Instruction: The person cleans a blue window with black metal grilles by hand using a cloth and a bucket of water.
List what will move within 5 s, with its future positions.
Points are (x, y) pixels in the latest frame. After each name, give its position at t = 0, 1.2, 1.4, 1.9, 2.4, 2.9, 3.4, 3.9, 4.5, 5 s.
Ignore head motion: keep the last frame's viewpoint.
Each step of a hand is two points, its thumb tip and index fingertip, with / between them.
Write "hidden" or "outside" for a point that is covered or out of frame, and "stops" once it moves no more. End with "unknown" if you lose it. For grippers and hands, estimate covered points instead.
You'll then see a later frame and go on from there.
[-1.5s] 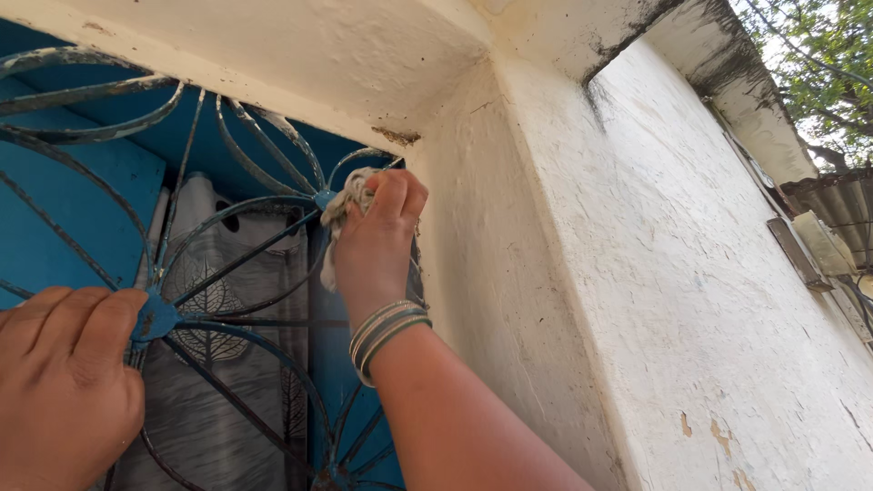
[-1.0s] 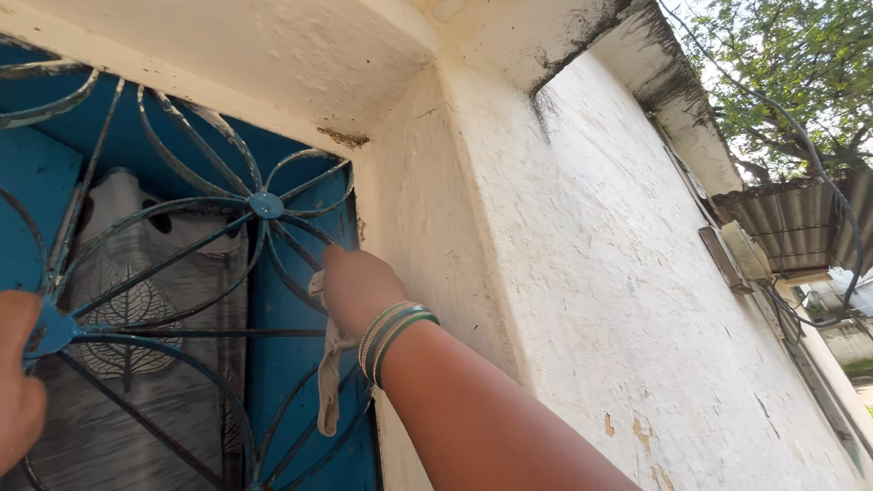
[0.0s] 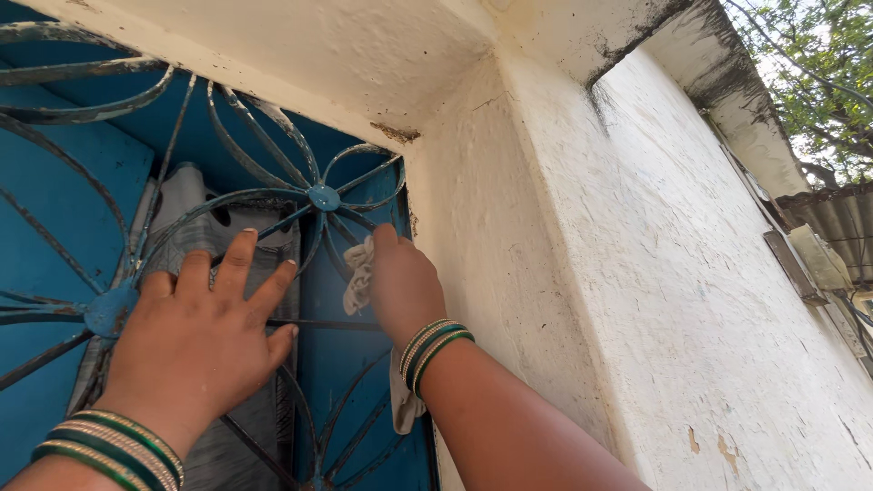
off-white cleaning cloth: (363, 280) (355, 294) (383, 316) (305, 244) (379, 362) (351, 316) (377, 207) (390, 285) (298, 265) (323, 245)
left hand: (284, 338)/(280, 268) (270, 337)/(265, 266) (284, 344)/(277, 276) (283, 344)/(278, 279) (266, 346)/(268, 280) (270, 338)/(268, 275) (270, 345)/(268, 282) (261, 344)/(257, 272) (232, 373)/(205, 276) (218, 362)/(213, 265)
right hand: (378, 263)/(382, 247) (371, 246)/(370, 227) (385, 279)/(392, 263) (326, 217)/(329, 202) (364, 288)/(366, 288) (362, 271)/(375, 263) (382, 216)/(394, 196) (396, 236)/(392, 228) (249, 304)/(234, 297) (295, 281)/(277, 269)

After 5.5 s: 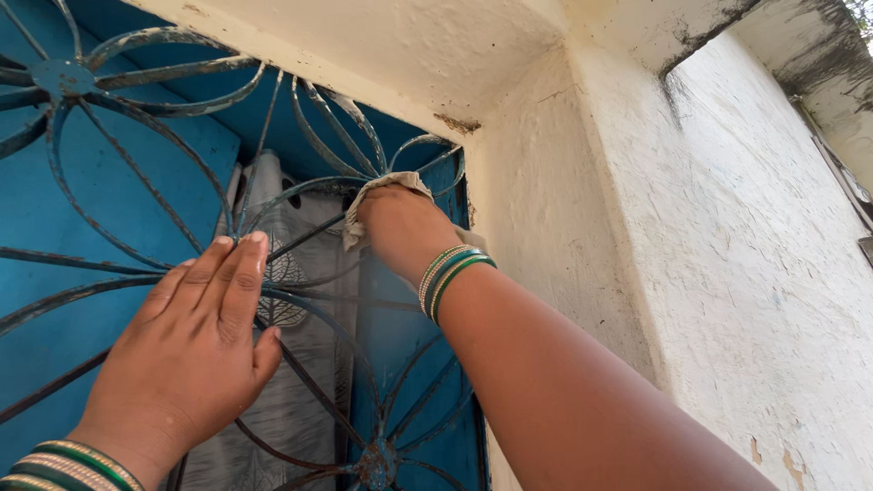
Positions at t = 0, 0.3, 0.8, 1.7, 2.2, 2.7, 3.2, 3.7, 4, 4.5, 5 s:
off-white cleaning cloth: (375, 194) (389, 247) (317, 337) (350, 203) (267, 220) (255, 311) (205, 209) (214, 165) (195, 166) (225, 147) (251, 181)
left hand: (274, 326)/(257, 233) (278, 333)/(264, 237) (318, 318)/(305, 273) (342, 216)/(338, 217) (337, 232)/(330, 232) (313, 224)/(321, 217) (205, 172)/(214, 154) (158, 193)/(191, 168) (151, 180)/(182, 170) (184, 181)/(223, 163) (203, 196)/(228, 180)
right hand: (379, 231)/(362, 218) (329, 265)/(326, 254) (354, 227)/(323, 274) (308, 335)/(335, 288) (326, 319)/(349, 294) (329, 322)/(349, 291) (312, 320)/(326, 267) (316, 304)/(305, 280) (298, 301)/(288, 273) (252, 301)/(236, 228) (251, 300)/(233, 245)

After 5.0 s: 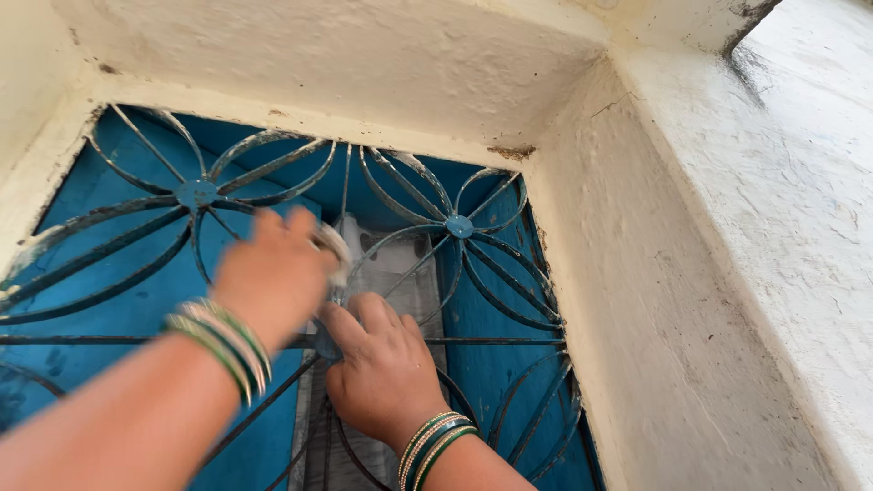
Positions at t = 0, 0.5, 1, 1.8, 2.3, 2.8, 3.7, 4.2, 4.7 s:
off-white cleaning cloth: (331, 251) (340, 258) (241, 219) (306, 278) (312, 287) (323, 289) (255, 313) (212, 241) (189, 384)
left hand: (294, 273)/(313, 253) (316, 281)/(321, 269) (224, 262)/(225, 249) (273, 304)/(271, 286) (265, 315)/(262, 296) (282, 330)/(277, 305) (212, 348)/(210, 336) (181, 255)/(171, 249) (117, 396)/(106, 395)
right hand: (347, 365)/(325, 316) (301, 369)/(334, 315) (322, 351)/(341, 310) (314, 354)/(333, 321) (318, 351)/(348, 281) (313, 343)/(346, 283) (317, 351)/(335, 307) (306, 355)/(309, 321) (309, 354)/(317, 320)

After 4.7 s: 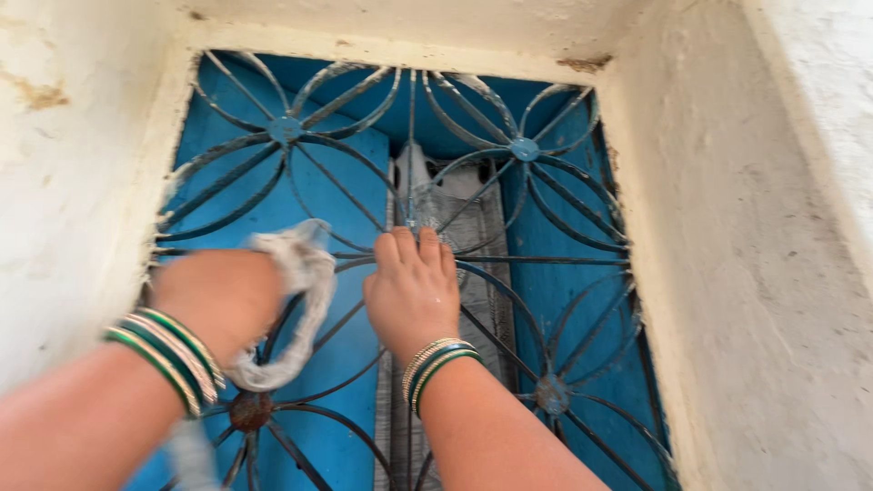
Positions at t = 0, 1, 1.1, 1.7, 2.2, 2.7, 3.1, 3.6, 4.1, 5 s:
off-white cleaning cloth: (297, 293) (276, 349) (258, 321) (190, 320) (244, 327) (231, 375) (199, 401) (207, 381) (182, 330) (227, 410)
left hand: (251, 298)/(245, 298) (277, 288)/(268, 283) (251, 286)/(236, 279) (246, 280)/(239, 276) (230, 294)/(222, 285) (195, 356)/(194, 356) (179, 359)/(179, 357) (181, 352)/(181, 350) (168, 315)/(163, 319) (262, 386)/(252, 374)
right hand: (382, 270)/(387, 243) (318, 315)/(340, 242) (308, 330)/(336, 251) (343, 395)/(324, 317) (358, 390)/(352, 378) (352, 385)/(344, 369) (355, 379)/(347, 368) (353, 383)/(347, 373) (347, 383)/(343, 372) (325, 407)/(337, 363)

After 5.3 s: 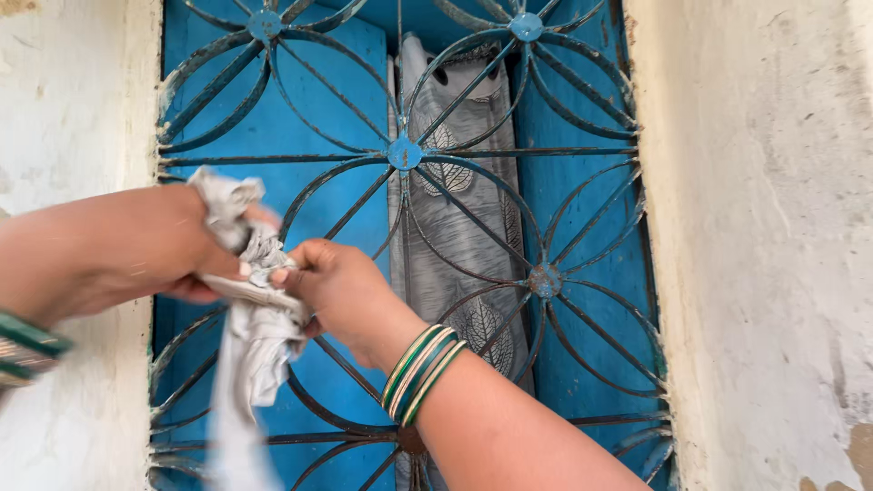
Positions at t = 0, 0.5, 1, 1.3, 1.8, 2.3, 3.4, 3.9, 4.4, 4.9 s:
off-white cleaning cloth: (255, 293) (288, 258) (306, 178) (297, 199) (355, 179) (265, 327) (341, 250) (312, 250) (290, 263) (263, 276)
left hand: (248, 266)/(242, 256) (292, 248)/(299, 208) (307, 185)/(312, 164) (293, 197)/(295, 185) (329, 206)/(352, 185) (288, 263)/(288, 265) (345, 189)/(344, 186) (322, 213)/(307, 214) (276, 298)/(286, 267) (242, 294)/(256, 255)
right hand: (276, 267)/(279, 278) (324, 222)/(322, 221) (327, 268)/(352, 267) (326, 272)/(349, 275) (326, 274)/(352, 276) (331, 274)/(352, 274) (337, 266)/(345, 255) (334, 272)/(357, 272) (330, 266)/(350, 267) (311, 302)/(312, 286)

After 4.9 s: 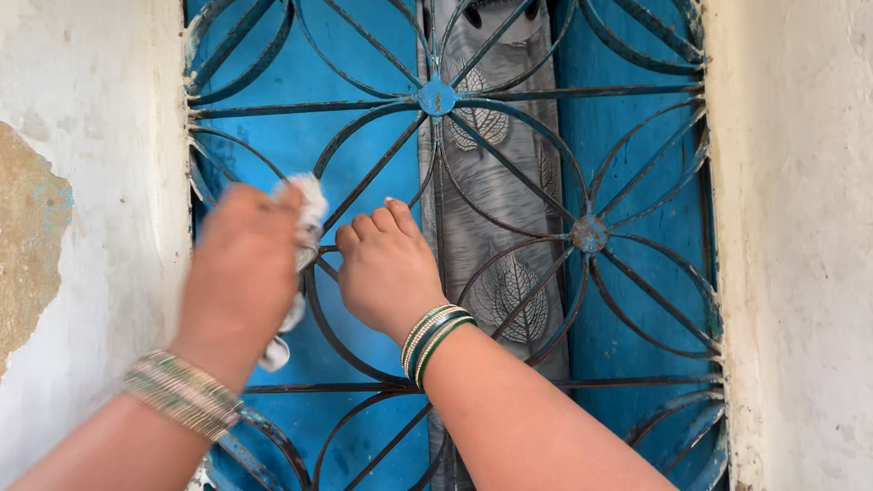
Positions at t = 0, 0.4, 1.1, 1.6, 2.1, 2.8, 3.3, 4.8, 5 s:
off-white cleaning cloth: (303, 232) (301, 303) (316, 238) (244, 262) (229, 269) (221, 320) (233, 223) (259, 300) (250, 234)
left hand: (284, 250)/(295, 211) (279, 312)/(286, 288) (302, 253)/(301, 234) (244, 257)/(242, 239) (202, 277)/(208, 272) (220, 288)/(228, 272) (228, 243)/(225, 202) (270, 238)/(261, 242) (235, 238)/(233, 234)
right hand: (351, 258)/(350, 243) (349, 253)/(349, 244) (359, 253)/(355, 245) (361, 252)/(355, 245) (363, 249)/(356, 242) (363, 241)/(357, 236) (362, 248)/(357, 240) stops

